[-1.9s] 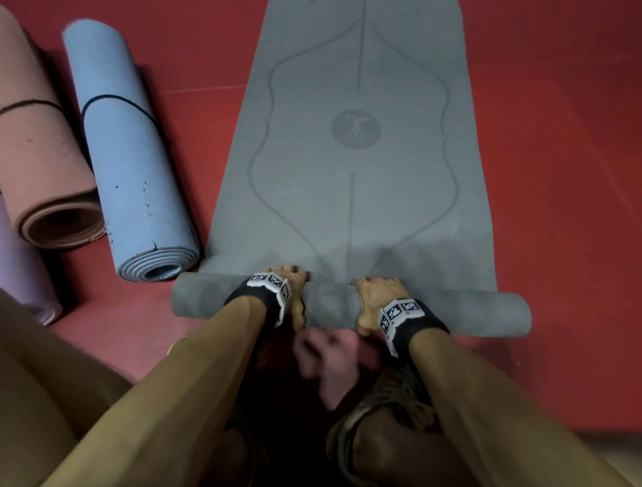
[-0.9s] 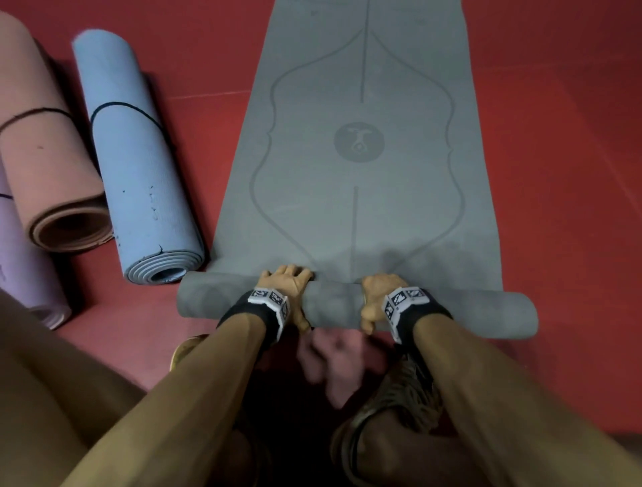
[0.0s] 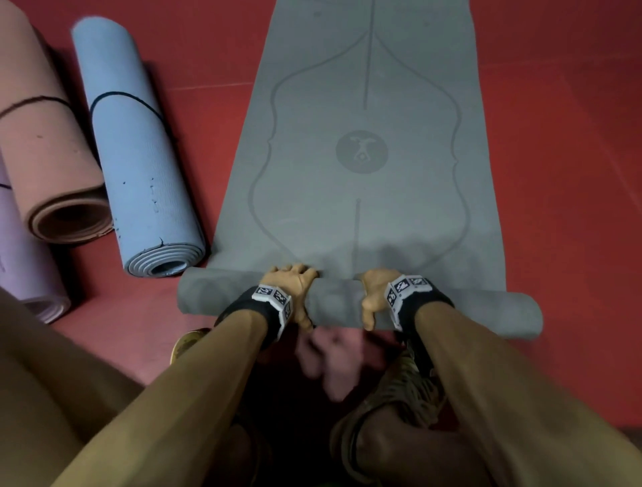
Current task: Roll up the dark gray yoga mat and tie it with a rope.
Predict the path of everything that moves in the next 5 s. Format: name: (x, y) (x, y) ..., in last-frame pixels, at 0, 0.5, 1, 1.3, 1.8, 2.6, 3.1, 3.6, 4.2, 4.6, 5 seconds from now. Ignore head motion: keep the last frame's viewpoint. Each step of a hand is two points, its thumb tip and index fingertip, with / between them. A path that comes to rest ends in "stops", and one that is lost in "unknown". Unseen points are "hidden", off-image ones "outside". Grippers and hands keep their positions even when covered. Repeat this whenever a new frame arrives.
dark gray yoga mat: (360, 184) (359, 189) (360, 196) (359, 196) (360, 198) (361, 196) (360, 200) (359, 194) (362, 197) stops
left hand: (313, 332)/(319, 276) (306, 316)/(307, 290) (316, 327)/(320, 282) (308, 308)/(314, 281) (316, 337)/(320, 283) (318, 339)/(324, 283) (318, 326)/(322, 305) (302, 314)/(314, 276) (303, 338)/(313, 282) (296, 322)/(312, 300) (300, 334)/(314, 290)
right hand: (368, 335)/(357, 298) (356, 327)/(360, 281) (364, 329)/(358, 299) (356, 334)/(354, 282) (365, 335)/(355, 309) (364, 337)/(352, 311) (375, 339)/(370, 281) (376, 336)/(368, 277) (389, 338)/(368, 288) (379, 343)/(371, 283) (384, 340)/(368, 285)

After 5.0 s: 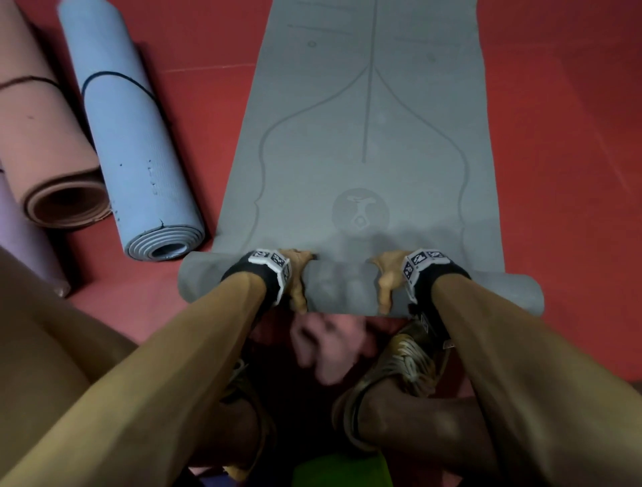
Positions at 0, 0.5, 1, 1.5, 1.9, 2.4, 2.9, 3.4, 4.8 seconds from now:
left hand: (301, 313)/(313, 272) (300, 309)/(310, 288) (303, 320)/(316, 265) (304, 309)/(309, 294) (315, 322)/(319, 275) (311, 315)/(318, 288) (313, 319)/(323, 283) (316, 315)/(322, 275) (318, 309)/(324, 289)
right hand: (383, 317)/(366, 266) (374, 320)/(366, 262) (385, 315)/(366, 263) (372, 317)/(366, 263) (381, 316)/(361, 266) (371, 321)/(356, 263) (368, 316)/(354, 262) (369, 315)/(352, 263) (379, 327)/(366, 263)

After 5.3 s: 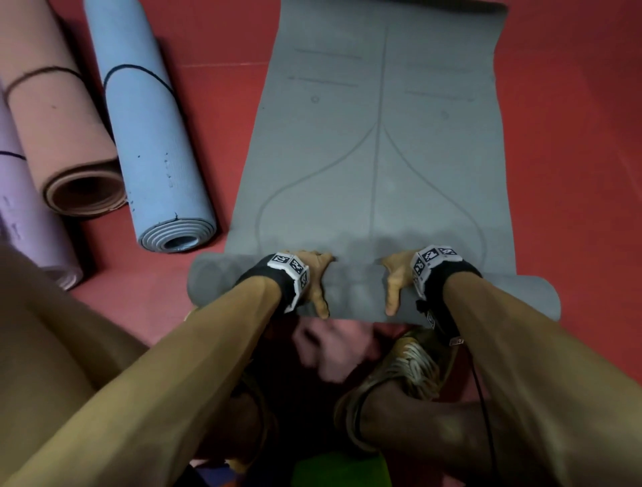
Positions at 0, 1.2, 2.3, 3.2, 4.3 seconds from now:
left hand: (327, 317)/(336, 263) (321, 305)/(332, 284) (327, 304)/(331, 279) (325, 318)/(336, 267) (324, 317)/(335, 263)
right hand: (391, 320)/(374, 273) (377, 321)/(367, 262) (378, 317)/(365, 263) (377, 321)/(364, 277) (383, 318)/(364, 285)

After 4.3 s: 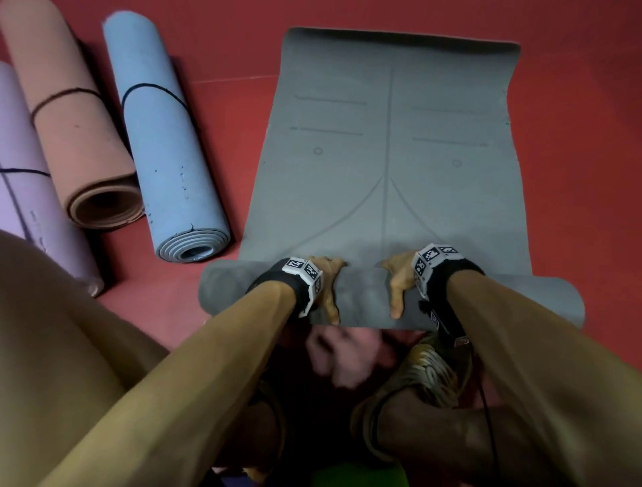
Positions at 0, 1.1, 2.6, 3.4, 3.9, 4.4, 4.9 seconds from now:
dark gray yoga mat: (388, 198) (386, 199) (388, 207) (385, 208) (387, 208) stops
left hand: (338, 324)/(348, 270) (341, 320)/(350, 283) (339, 324)/(347, 270) (339, 318)/(347, 272) (334, 312)/(349, 288) (341, 322)/(349, 270) (334, 311)/(345, 285)
right hand: (398, 324)/(377, 292) (404, 327)/(383, 278) (405, 328)/(384, 282) (397, 325)/(379, 272) (388, 325)/(382, 266) (396, 318)/(379, 281) (387, 324)/(381, 272)

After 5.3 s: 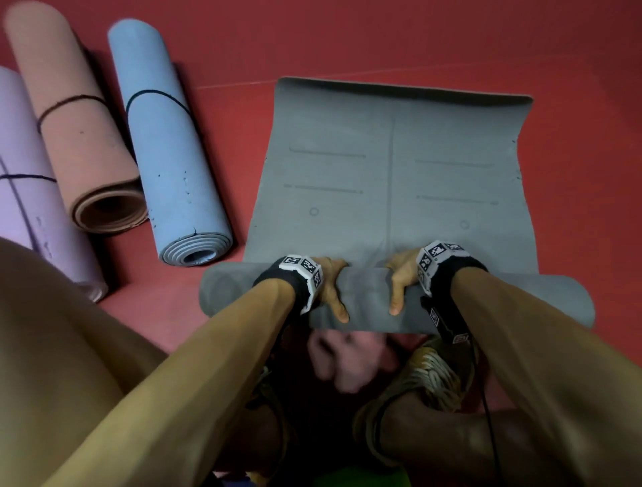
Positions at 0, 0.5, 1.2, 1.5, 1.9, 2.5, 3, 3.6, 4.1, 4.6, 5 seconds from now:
dark gray yoga mat: (391, 221) (389, 218) (391, 225) (392, 224) (392, 227) (391, 232) (391, 233) (392, 234) (393, 240) stops
left hand: (344, 321)/(351, 274) (340, 313)/(348, 293) (338, 313)/(350, 285) (339, 311)/(351, 287) (344, 325)/(352, 277) (344, 318)/(349, 282) (338, 313)/(350, 287) (338, 322)/(352, 278) (334, 315)/(349, 288) (340, 322)/(353, 272) (339, 317)/(349, 293)
right hand: (394, 321)/(375, 289) (389, 332)/(375, 277) (390, 324)/(378, 272) (393, 326)/(378, 285) (394, 322)/(375, 289) (390, 327)/(371, 292) (382, 330)/(372, 269) (390, 320)/(371, 291) (385, 326)/(371, 275) (388, 314)/(370, 290) (387, 327)/(378, 273)

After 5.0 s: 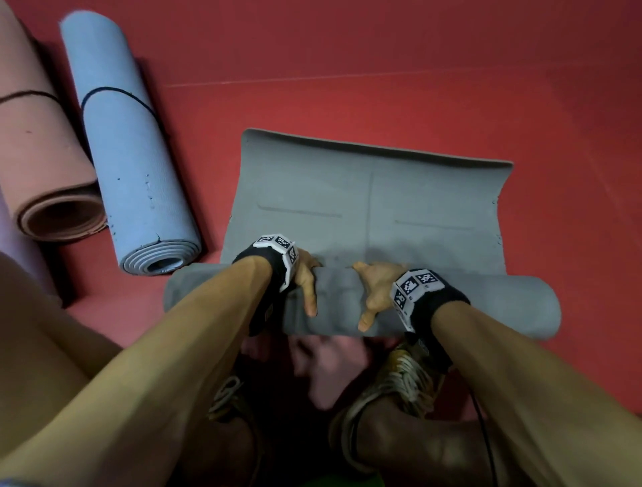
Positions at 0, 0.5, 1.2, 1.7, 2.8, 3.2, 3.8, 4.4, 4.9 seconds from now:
dark gray yoga mat: (366, 247) (367, 250) (368, 255) (368, 259) (369, 261) (368, 258) (371, 262) (370, 270) (368, 267)
left hand: (312, 323)/(322, 298) (315, 324)/(331, 284) (319, 329)/(326, 281) (313, 318)/(329, 293) (320, 320)/(328, 286) (314, 325)/(327, 277) (317, 316)/(328, 280) (312, 313)/(327, 283) (324, 315)/(324, 262)
right hand: (360, 331)/(352, 277) (366, 327)/(347, 303) (363, 316)/(347, 297) (358, 332)/(352, 274) (358, 329)/(347, 285) (359, 320)/(342, 286) (355, 321)/(346, 286) (351, 325)/(347, 260) (357, 306)/(347, 282)

